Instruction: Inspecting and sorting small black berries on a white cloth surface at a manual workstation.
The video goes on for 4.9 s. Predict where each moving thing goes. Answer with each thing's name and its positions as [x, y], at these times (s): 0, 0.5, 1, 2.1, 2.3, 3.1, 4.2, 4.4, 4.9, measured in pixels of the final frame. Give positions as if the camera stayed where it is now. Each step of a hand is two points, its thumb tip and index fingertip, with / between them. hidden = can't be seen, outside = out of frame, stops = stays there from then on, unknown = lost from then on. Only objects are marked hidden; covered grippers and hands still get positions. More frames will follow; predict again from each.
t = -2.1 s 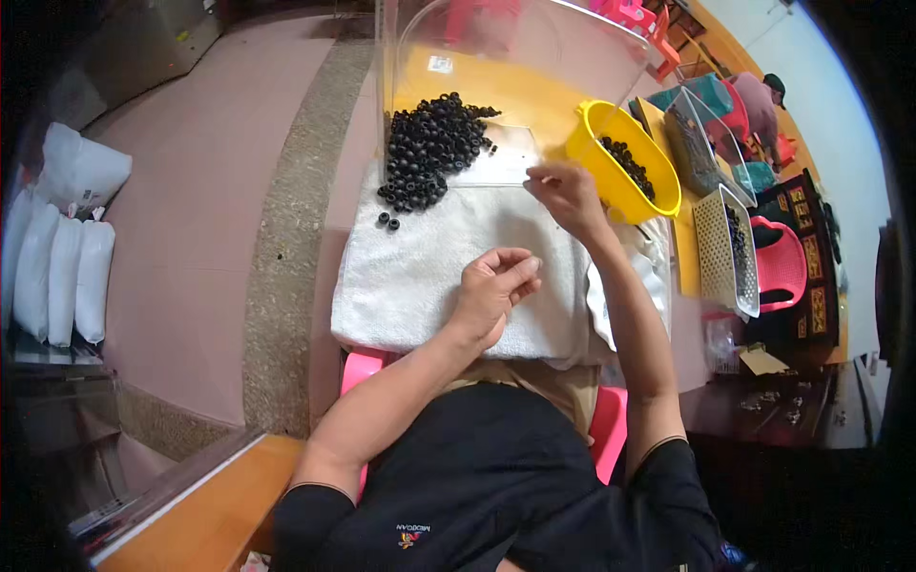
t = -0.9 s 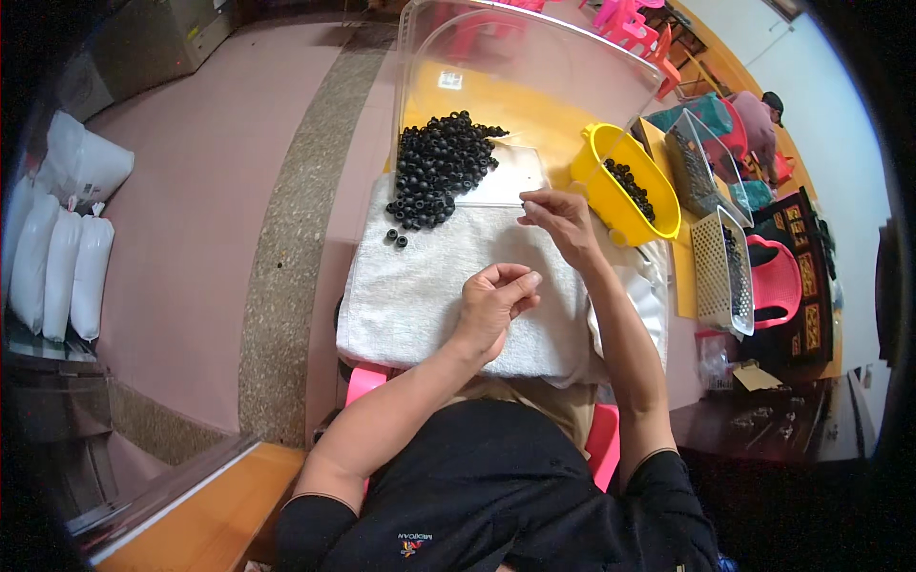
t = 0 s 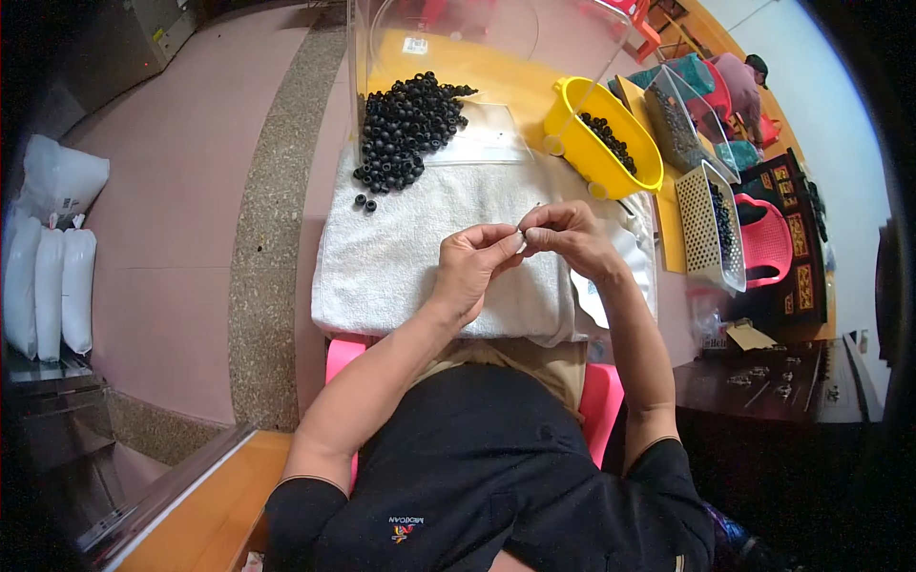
right hand: [532, 233]/[523, 228] [537, 241]/[531, 245] [524, 242]/[525, 233] [511, 251]/[516, 242] [511, 250]/[516, 243] [597, 141]/[601, 132] [489, 135]/[485, 125] [493, 134]/[486, 123] [472, 136]/[466, 123]

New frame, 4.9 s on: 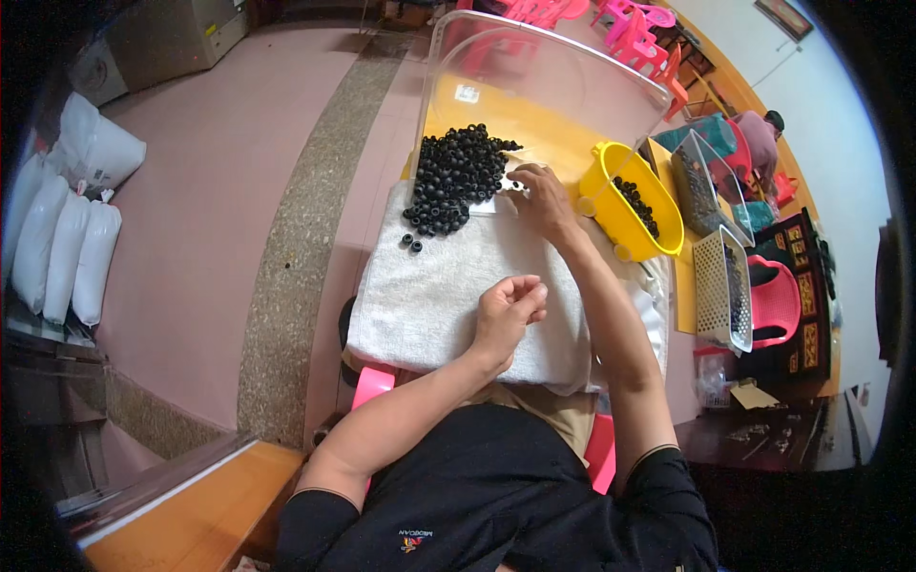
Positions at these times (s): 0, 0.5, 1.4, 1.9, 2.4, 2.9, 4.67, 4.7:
small black bead: hidden hidden [558, 306] [560, 326] [556, 320] [556, 321] [570, 331] [572, 329]
left hand: [543, 289]/[541, 282] [543, 288]/[541, 280] [550, 303]/[556, 297] [555, 323]/[559, 317] [552, 323]/[555, 315] [552, 322]/[555, 316] [567, 339]/[563, 333] [566, 333]/[562, 328]
right hand: [516, 190]/[512, 177] [505, 197]/[504, 187] [554, 317]/[565, 298] [583, 341]/[591, 325] [632, 347]/[630, 338] [635, 338]/[634, 329] [572, 342]/[570, 333] [571, 339]/[570, 326]

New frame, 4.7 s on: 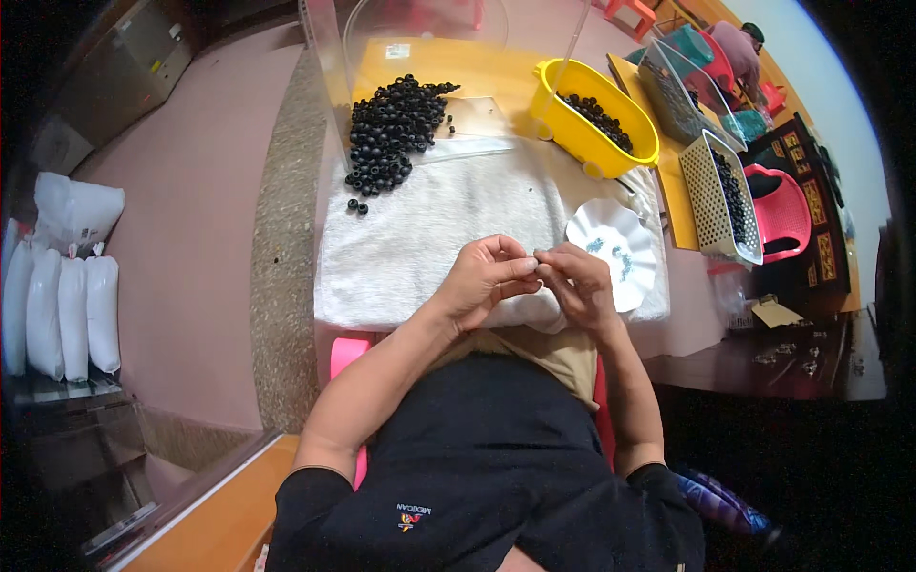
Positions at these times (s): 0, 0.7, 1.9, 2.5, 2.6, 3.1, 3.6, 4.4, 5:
small black bead: [538, 260] hidden [506, 225] [518, 240] [519, 241] [527, 247] [526, 249] [532, 256] [531, 260]
left hand: [531, 266]/[528, 261] [507, 231]/[504, 226] [504, 226]/[507, 216] [516, 242]/[519, 231] [516, 245]/[520, 234] [524, 255]/[527, 242] [525, 258]/[526, 247] [525, 255]/[526, 246] [530, 265]/[529, 257]
right hand: [540, 271]/[536, 258] [472, 156]/[473, 146] [508, 207]/[503, 200] [521, 229]/[515, 219] [523, 232]/[515, 224] [533, 243]/[527, 234] [533, 251]/[530, 243] [544, 257]/[538, 248] [540, 261]/[535, 255]

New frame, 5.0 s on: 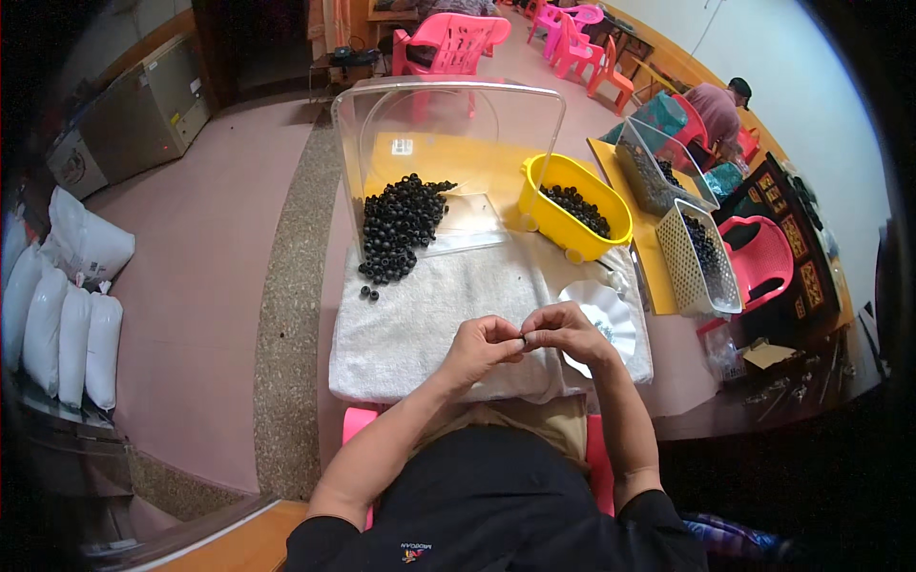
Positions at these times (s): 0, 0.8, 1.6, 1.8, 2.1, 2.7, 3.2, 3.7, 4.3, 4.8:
small black bead: [522, 339] [520, 337] [519, 336] [522, 341] [551, 314] [609, 257] hidden hidden hidden hidden
left hand: [521, 343]/[521, 337] [518, 340]/[510, 336] [515, 339]/[504, 337] [519, 344]/[507, 343] [519, 353]/[507, 350] [521, 336]/[516, 332] [517, 333]/[515, 330] [513, 326]/[508, 324] [507, 319]/[504, 316] [505, 318]/[502, 316]
right hand: [531, 339]/[526, 335] [528, 337]/[525, 331] [523, 347]/[522, 325] [526, 351]/[524, 330] [524, 362]/[521, 345] [606, 265]/[611, 253] [613, 205]/[616, 196] [472, 241]/[474, 233] [442, 242]/[439, 224] [446, 233]/[441, 227]

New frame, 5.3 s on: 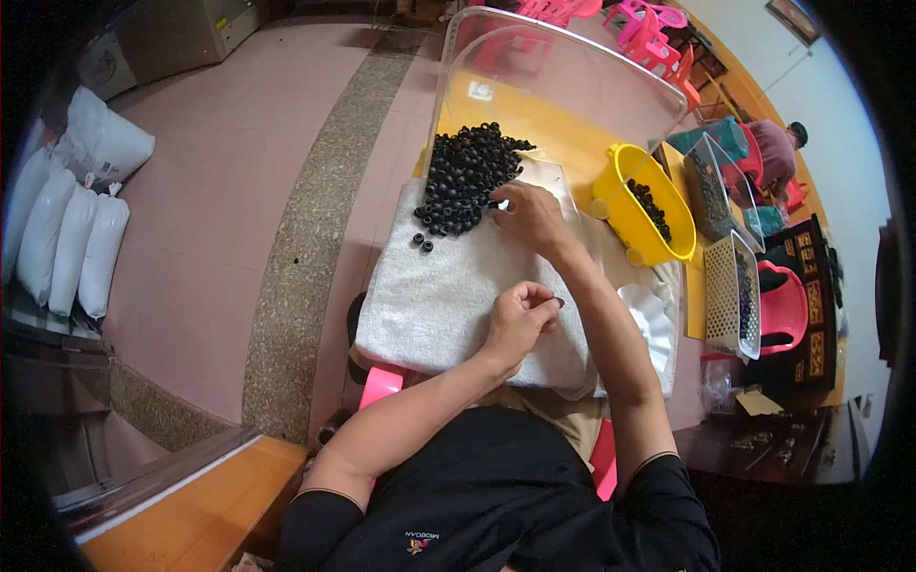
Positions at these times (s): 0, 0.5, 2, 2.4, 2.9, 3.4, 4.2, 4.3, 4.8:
small black bead: [494, 204] [539, 252] [548, 282] [553, 288] [555, 293] [552, 292] [550, 289] [553, 292] [559, 303]
left hand: [559, 303]/[553, 298] [532, 272]/[534, 274] [542, 280]/[542, 276] [547, 288]/[548, 281] [546, 289]/[547, 284] [547, 291]/[547, 285] [546, 291]/[544, 282] [546, 293]/[544, 282] [559, 308]/[559, 302]
right hand: [499, 211]/[496, 199] [544, 257]/[539, 248] [560, 297]/[564, 291] [558, 300]/[563, 293] [566, 307]/[569, 300] [557, 307]/[557, 296] [565, 302]/[563, 284] [557, 312]/[561, 291] [565, 323]/[573, 307]

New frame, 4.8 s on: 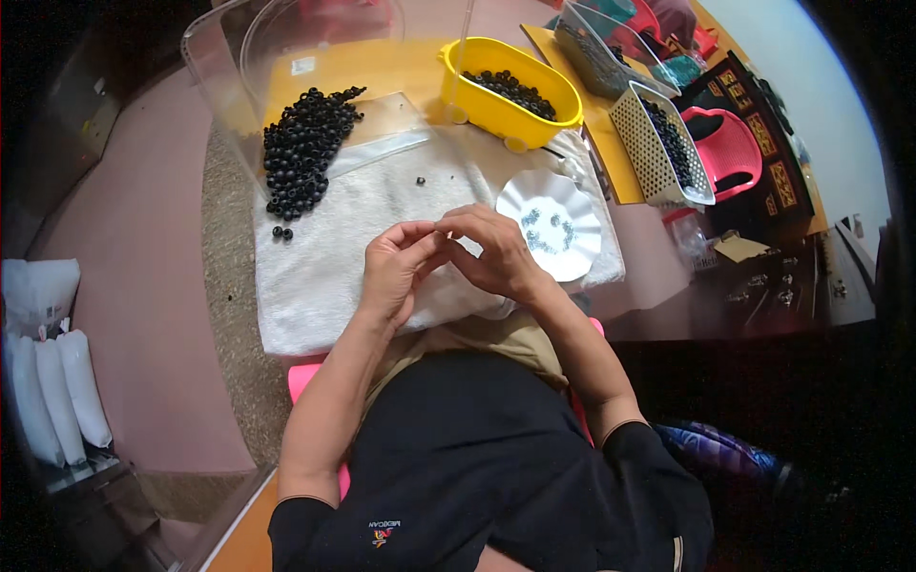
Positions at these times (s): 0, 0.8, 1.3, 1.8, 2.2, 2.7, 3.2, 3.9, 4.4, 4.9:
small black bead: [434, 228] [453, 241] [454, 240] [454, 239] [454, 237] [453, 235] [455, 233] [459, 239] [453, 237] hidden
left hand: [435, 234]/[435, 227] [445, 242]/[442, 235] [445, 242]/[442, 236] [443, 243]/[441, 235] [446, 243]/[444, 236] [448, 241]/[451, 231] [448, 241]/[451, 232] [453, 243]/[456, 237] [446, 240]/[448, 235] [427, 228]/[426, 221]
right hand: [450, 246]/[444, 227] [558, 250]/[554, 238] [561, 237]/[554, 226] [556, 231]/[550, 219] [539, 224]/[532, 210] [459, 233]/[456, 222] [464, 236]/[458, 231] [466, 242]/[464, 236] [461, 250]/[455, 233] [437, 183]/[432, 172]

